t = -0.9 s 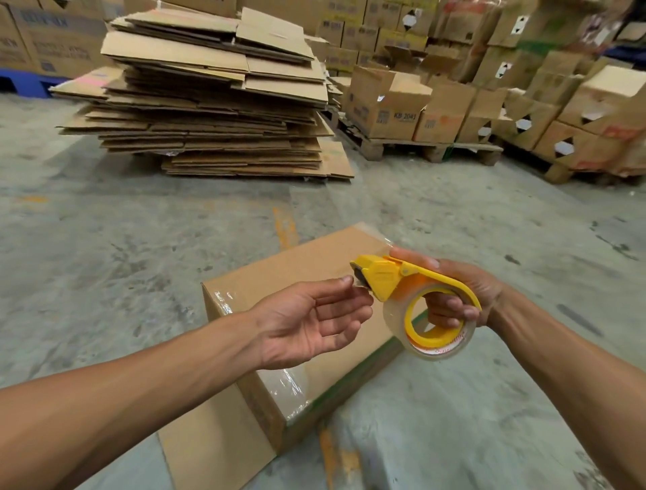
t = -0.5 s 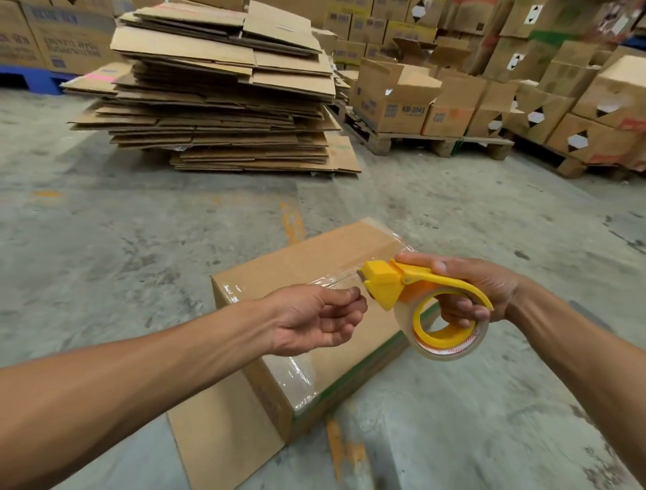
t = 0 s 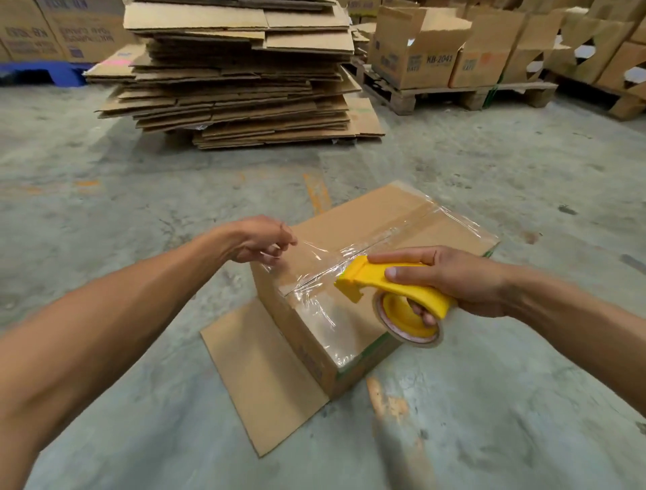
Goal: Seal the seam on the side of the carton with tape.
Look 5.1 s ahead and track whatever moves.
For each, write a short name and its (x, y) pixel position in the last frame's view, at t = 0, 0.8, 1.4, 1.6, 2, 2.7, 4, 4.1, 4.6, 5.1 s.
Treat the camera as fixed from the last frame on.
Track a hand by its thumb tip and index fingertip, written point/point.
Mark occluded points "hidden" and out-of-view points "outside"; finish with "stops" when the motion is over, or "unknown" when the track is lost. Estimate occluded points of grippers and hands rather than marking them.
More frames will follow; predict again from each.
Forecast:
yellow tape dispenser with clear tape: (398, 296) (278, 253) (264, 246) (264, 247) (271, 251) (332, 336) (412, 467) (396, 461) (348, 443) (356, 427)
brown carton with green stripe: (365, 278) (365, 278) (365, 278) (365, 278) (365, 278) (365, 278) (365, 278) (376, 280) (340, 276) (335, 272)
left hand: (292, 243)/(294, 243) (256, 231)/(257, 236) (256, 241)/(257, 237) (236, 228)/(234, 221) (255, 230)/(271, 235) (285, 256)/(297, 235) (374, 359)/(379, 306) (368, 362)/(381, 311) (241, 329)/(263, 294) (220, 313)/(222, 270)
right hand: (386, 274)/(364, 256) (279, 261)/(275, 246) (279, 263)/(276, 248) (280, 262)/(276, 247) (282, 264)/(280, 250) (348, 340)/(336, 320) (371, 436)/(363, 420) (365, 448)/(352, 422) (375, 473)/(317, 469) (329, 385)/(317, 376)

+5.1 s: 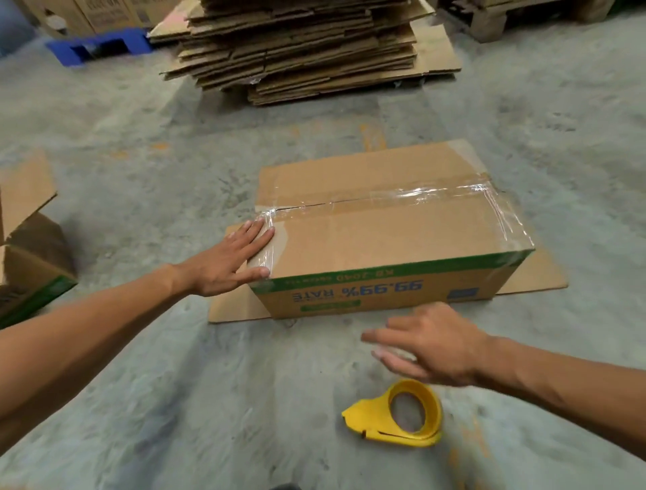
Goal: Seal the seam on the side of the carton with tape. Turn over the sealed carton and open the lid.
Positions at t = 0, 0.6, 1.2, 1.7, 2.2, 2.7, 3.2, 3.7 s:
brown carton with green stripe: (389, 232) (377, 238) (340, 159) (348, 212) (351, 221) (344, 217) (338, 192) (336, 202)
left hand: (269, 270)/(271, 227) (287, 208)/(258, 195) (224, 162)/(179, 130) (227, 233)/(210, 216) (207, 190)/(213, 177) (215, 170)/(212, 154) (217, 219)/(173, 180) (238, 249)/(221, 236)
right hand: (375, 351)/(364, 339) (459, 188)/(482, 168) (445, 133)/(494, 85) (485, 175)/(472, 175) (474, 142)/(471, 131) (453, 133)/(455, 118) (440, 184)/(475, 126) (434, 207)/(442, 197)

